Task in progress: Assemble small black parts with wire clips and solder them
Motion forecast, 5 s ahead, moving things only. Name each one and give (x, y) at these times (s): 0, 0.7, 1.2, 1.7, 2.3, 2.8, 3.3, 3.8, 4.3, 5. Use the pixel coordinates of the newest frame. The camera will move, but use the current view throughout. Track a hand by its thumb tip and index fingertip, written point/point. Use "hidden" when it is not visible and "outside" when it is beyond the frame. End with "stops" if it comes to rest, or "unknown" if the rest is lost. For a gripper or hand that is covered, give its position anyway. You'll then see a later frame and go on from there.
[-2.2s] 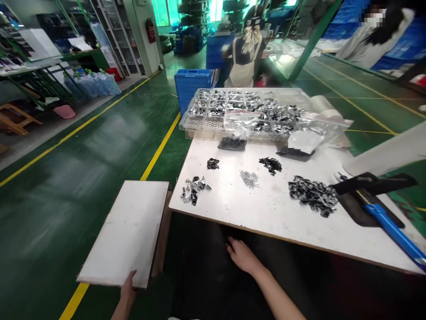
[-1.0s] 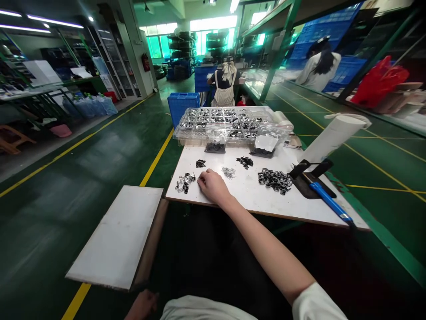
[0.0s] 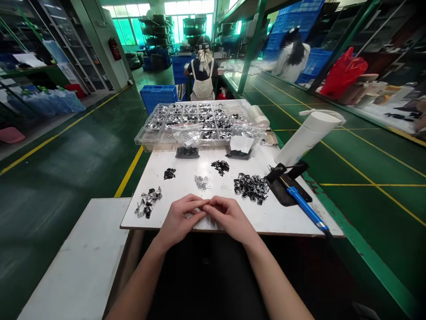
tiny wire clip: hidden (209, 186) (208, 188) (205, 202) (204, 200) (204, 203) (203, 205) hidden hidden hidden
left hand: (206, 211)/(214, 202) (207, 212)/(207, 208) (206, 208)/(204, 203) (204, 208)/(206, 200) (204, 209)/(204, 196) (205, 209)/(204, 200) (205, 210)/(205, 201) (203, 210)/(205, 202) (203, 208)/(202, 200) (199, 205)/(198, 203)
right hand: (202, 206)/(204, 213) (210, 187)/(207, 190) (209, 189)/(210, 190) (206, 204)/(207, 203) (207, 205)/(204, 202) (208, 203)/(206, 201) (205, 206)/(205, 205) (207, 207)/(200, 205) (208, 207)/(199, 205) (205, 209)/(195, 205)

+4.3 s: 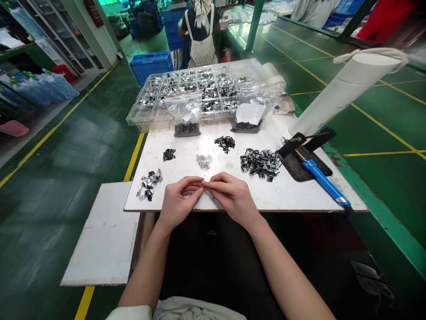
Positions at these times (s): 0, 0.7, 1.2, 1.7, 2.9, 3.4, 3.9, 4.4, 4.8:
left hand: (205, 189)/(205, 181) (201, 186)/(200, 184) (204, 192)/(194, 197) (206, 189)/(205, 184) (203, 193)/(203, 191) (208, 194)/(211, 182) (205, 187)/(207, 182) (206, 189)/(207, 186) (208, 190)/(206, 188)
right hand: (211, 188)/(200, 186) (207, 190)/(197, 187) (208, 189)/(200, 188) (210, 187)/(204, 187) (210, 192)/(202, 193) (208, 191)/(207, 184) (229, 160)/(222, 157) (230, 151)/(227, 154) (228, 151)/(226, 151)

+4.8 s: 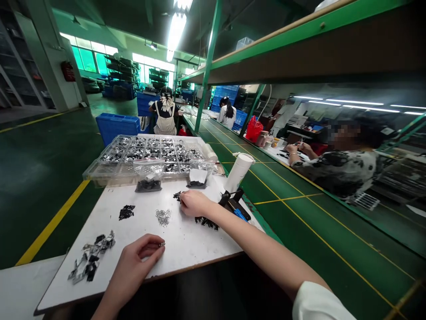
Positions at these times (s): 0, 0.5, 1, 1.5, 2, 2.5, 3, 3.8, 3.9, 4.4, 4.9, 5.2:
small shiny metal piece: (162, 244) (165, 230) (163, 233) (164, 233) (158, 231) (165, 232) (166, 232) (169, 233) (169, 233) (167, 235) (164, 233) (162, 233)
small black plastic part: hidden (170, 213) (169, 228) (168, 231) (167, 234) (168, 233) (169, 234) hidden hidden hidden hidden hidden
left hand: (167, 247)/(165, 246) (169, 230)/(165, 227) (167, 235)/(163, 229) (166, 236)/(163, 228) (161, 235)/(158, 227) (167, 238)/(165, 227) (167, 237)/(167, 229) (167, 238)/(170, 230) (167, 238)/(171, 230) (166, 238)/(167, 233) (164, 234)/(165, 231) (164, 235)/(163, 228)
right hand: (185, 206)/(183, 205) (170, 214)/(168, 213) (169, 232)/(169, 227) (170, 233)/(167, 234) (170, 235)/(165, 235) (169, 235)/(167, 234) (170, 233)/(172, 232) (168, 236)/(173, 233) (168, 236)/(172, 233) (166, 236)/(168, 234) (167, 237)/(165, 236) (167, 240)/(161, 234)

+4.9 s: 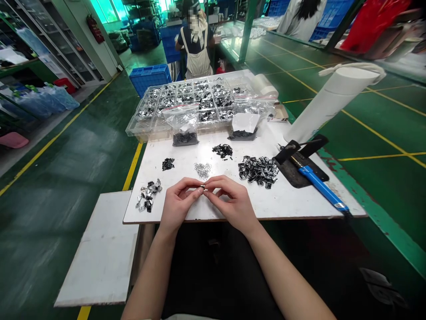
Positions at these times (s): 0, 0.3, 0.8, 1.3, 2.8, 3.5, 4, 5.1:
blue-handled soldering iron: (315, 180) (315, 180) (315, 180) (315, 180) (315, 180) (347, 214) (264, 211) (255, 204)
small shiny metal piece: (203, 187) (201, 186) (205, 187) (205, 189) (206, 191) (206, 193) stops
left hand: (204, 188)/(205, 185) (203, 188)/(202, 182) (205, 193)/(207, 183) (206, 193)/(204, 186) (210, 196)/(207, 184) (210, 200)/(209, 187) stops
right hand: (207, 191)/(204, 190) (207, 194)/(199, 188) (208, 192)/(203, 186) (208, 192)/(202, 189) (221, 187)/(214, 184) (337, 225)/(351, 225) (271, 223)/(267, 206) (257, 213)/(262, 197)

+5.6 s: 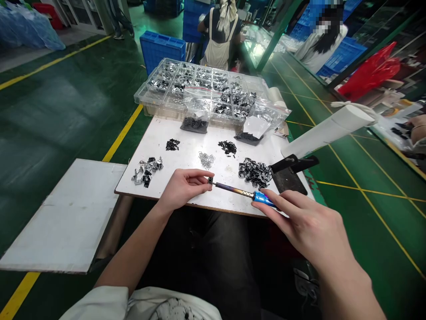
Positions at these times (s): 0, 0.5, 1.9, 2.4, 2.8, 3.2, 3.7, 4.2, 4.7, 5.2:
blue-handled soldering iron: (258, 196) (256, 196) (257, 198) (255, 200) (255, 201) (288, 200) (310, 195) (301, 191) stops
small shiny metal piece: (210, 180) (210, 180) (210, 179) (210, 179) (210, 180) (209, 178) (209, 176) (212, 182) (214, 185) (216, 187)
right hand: (259, 204)/(262, 190) (258, 202)/(262, 189) (260, 204)/(265, 193) (257, 207)/(263, 197) (257, 208)/(262, 200) (292, 211)/(294, 200) (313, 207)/(315, 198) (220, 186)/(217, 180) (217, 189)/(213, 182) (222, 194)/(215, 182)

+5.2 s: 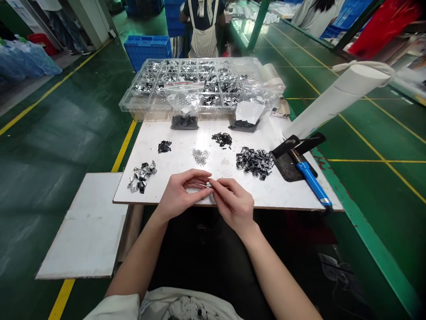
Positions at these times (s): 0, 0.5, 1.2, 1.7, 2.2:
small shiny metal piece: (208, 185) (209, 182) (207, 184) (209, 196) (209, 196)
left hand: (214, 191)/(212, 177) (212, 190)/(209, 175) (210, 190)/(213, 183) (211, 201)/(217, 197) (212, 200)/(217, 197)
right hand: (216, 190)/(206, 180) (219, 187)/(211, 180) (199, 166)/(190, 165) (160, 173)/(159, 172) (224, 139)/(222, 141)

